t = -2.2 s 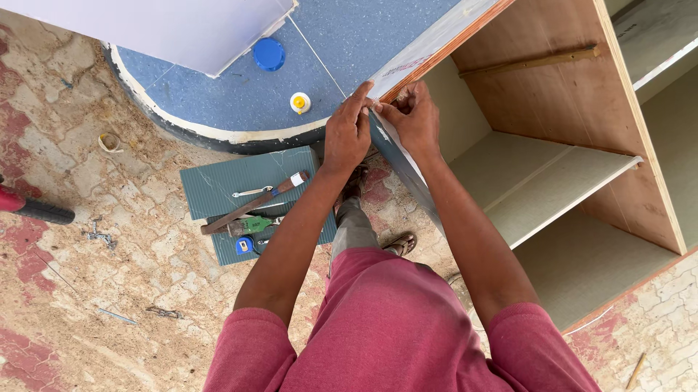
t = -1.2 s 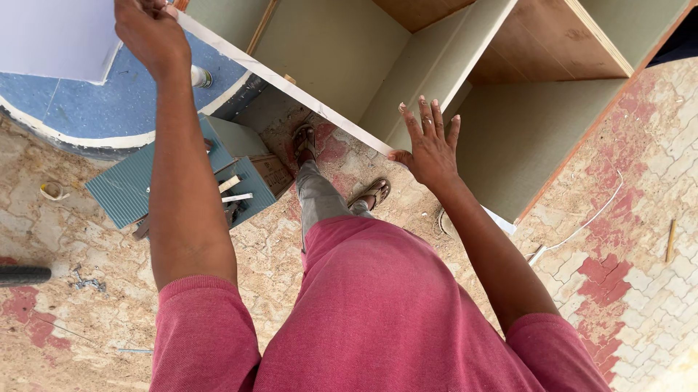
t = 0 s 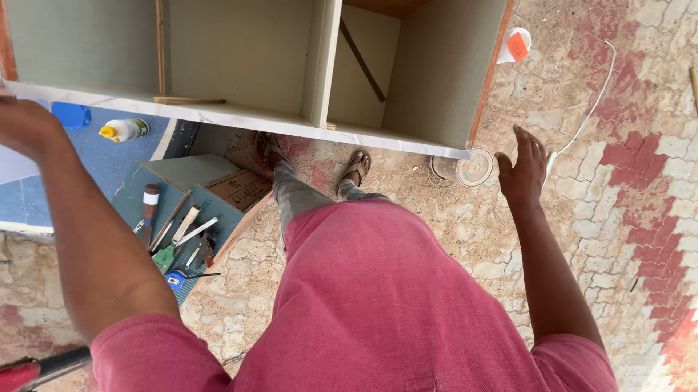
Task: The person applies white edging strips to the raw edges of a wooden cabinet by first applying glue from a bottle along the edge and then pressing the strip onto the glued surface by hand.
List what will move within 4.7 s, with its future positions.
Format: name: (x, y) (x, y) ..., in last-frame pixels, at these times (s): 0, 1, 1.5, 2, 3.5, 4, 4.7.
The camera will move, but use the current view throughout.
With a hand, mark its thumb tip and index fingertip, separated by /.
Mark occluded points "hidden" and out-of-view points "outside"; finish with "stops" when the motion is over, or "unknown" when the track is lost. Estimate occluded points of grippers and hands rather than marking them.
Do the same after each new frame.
white marble-patterned edging strip: (245, 121) (280, 126) (263, 124) (255, 122) (48, 88) (144, 107) (208, 119)
left hand: outside/(3, 71) (275, 133)/(275, 117) (246, 132)/(244, 114) (55, 92)/(0, 76) (29, 106)/outside (18, 116)/outside (29, 114)/(14, 70)
right hand: (494, 157)/(516, 125) (332, 141)/(333, 129) (287, 133)/(288, 107) (306, 133)/(311, 112) (18, 83)/(2, 40) (22, 90)/outside (125, 112)/(117, 90)

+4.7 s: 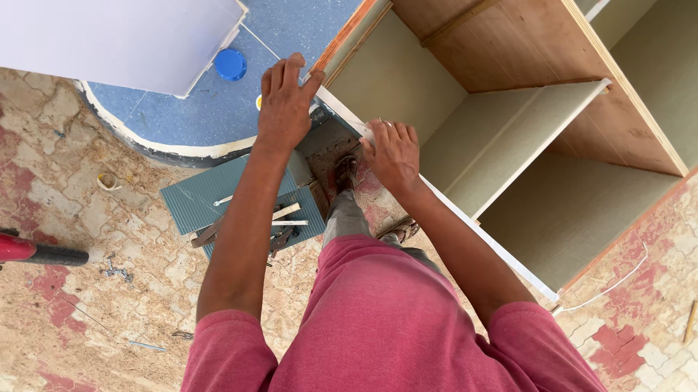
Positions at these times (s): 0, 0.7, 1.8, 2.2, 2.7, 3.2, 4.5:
white marble-patterned edging strip: (428, 185) (426, 186) (437, 199) (436, 199) (427, 191) (426, 191) (398, 151)
left hand: (299, 103)/(322, 74) (467, 235)/(495, 237) (547, 294)/(577, 303) (485, 243)/(509, 243) (413, 187)/(419, 186) (409, 179)/(409, 180) (402, 185)/(409, 181)
right hand: (363, 140)/(373, 124) (503, 259)/(515, 256) (551, 299)/(565, 299) (577, 302)/(590, 303) (556, 294)/(580, 290) (531, 282)/(549, 271) (354, 124)/(374, 96)

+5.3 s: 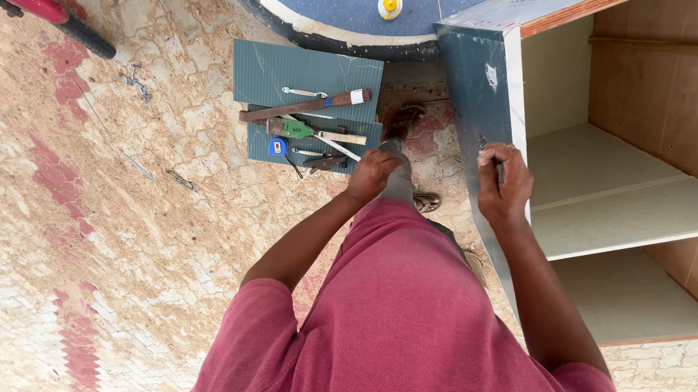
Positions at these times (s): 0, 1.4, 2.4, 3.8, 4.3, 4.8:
white marble-patterned edging strip: (521, 147) (521, 147) (496, 223) (509, 223) stops
left hand: (388, 167)/(401, 163) (544, 302)/(534, 298) (526, 356)/(545, 362) outside outside outside/(551, 391)
right hand: (483, 154)/(489, 152) (580, 322)/(575, 275) (518, 350)/(531, 351) outside/(601, 391) outside/(608, 370) outside/(654, 390)

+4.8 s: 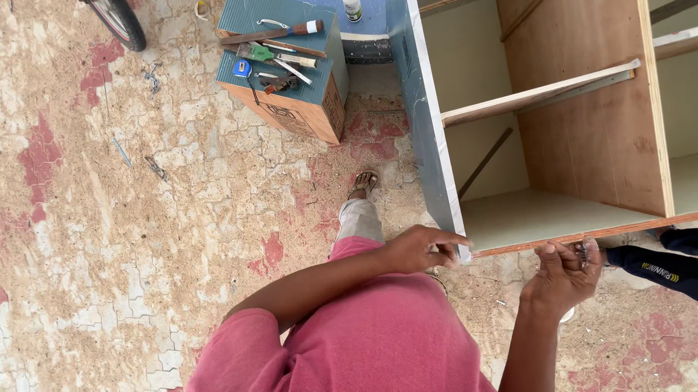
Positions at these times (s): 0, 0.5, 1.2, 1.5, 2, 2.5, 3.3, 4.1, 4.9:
left hand: (449, 265)/(469, 243) (375, 119)/(387, 110) (401, 77)/(387, 95) (416, 77)/(408, 100) (482, 215)/(480, 217) (575, 332)/(567, 328) (521, 367)/(516, 360) (468, 237)/(444, 209) (476, 256)/(458, 217)
right hand: (555, 246)/(588, 240) (473, 135)/(464, 122) (409, 48)/(400, 35) (415, 71)/(420, 48) (518, 237)/(516, 182) (627, 382)/(585, 296) (511, 380)/(531, 336) (548, 339)/(566, 298) (664, 293)/(668, 250)

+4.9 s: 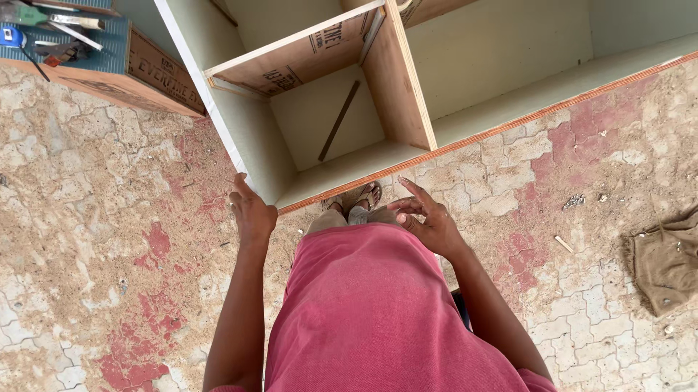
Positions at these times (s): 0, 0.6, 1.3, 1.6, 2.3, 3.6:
left hand: (266, 212)/(239, 175) (389, 94)/(384, 82) (431, 24)/(383, 42) (433, 25)/(385, 43) (435, 7)/(383, 9) outside
right hand: (398, 218)/(404, 178) (517, 17)/(517, 2) (389, 4)/outside (377, 7)/(377, 6) outside (418, 177)/(376, 156)

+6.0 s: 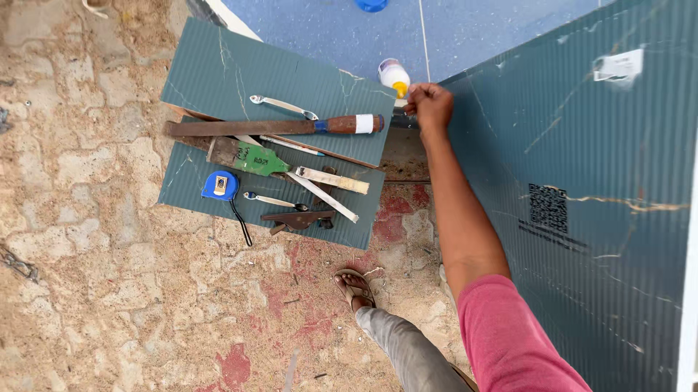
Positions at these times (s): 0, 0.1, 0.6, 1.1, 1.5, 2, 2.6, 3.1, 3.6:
white glue bottle with yellow nozzle: (394, 76) (407, 108) outside outside outside outside outside outside outside
white edging strip with red-lettered back: (290, 370) (269, 364) outside outside outside outside outside outside outside
left hand: (281, 356)/(296, 354) (284, 350)/(301, 348) outside outside outside outside outside outside outside
right hand: (413, 87)/(410, 91) (415, 111)/(412, 114) outside outside outside outside outside outside outside

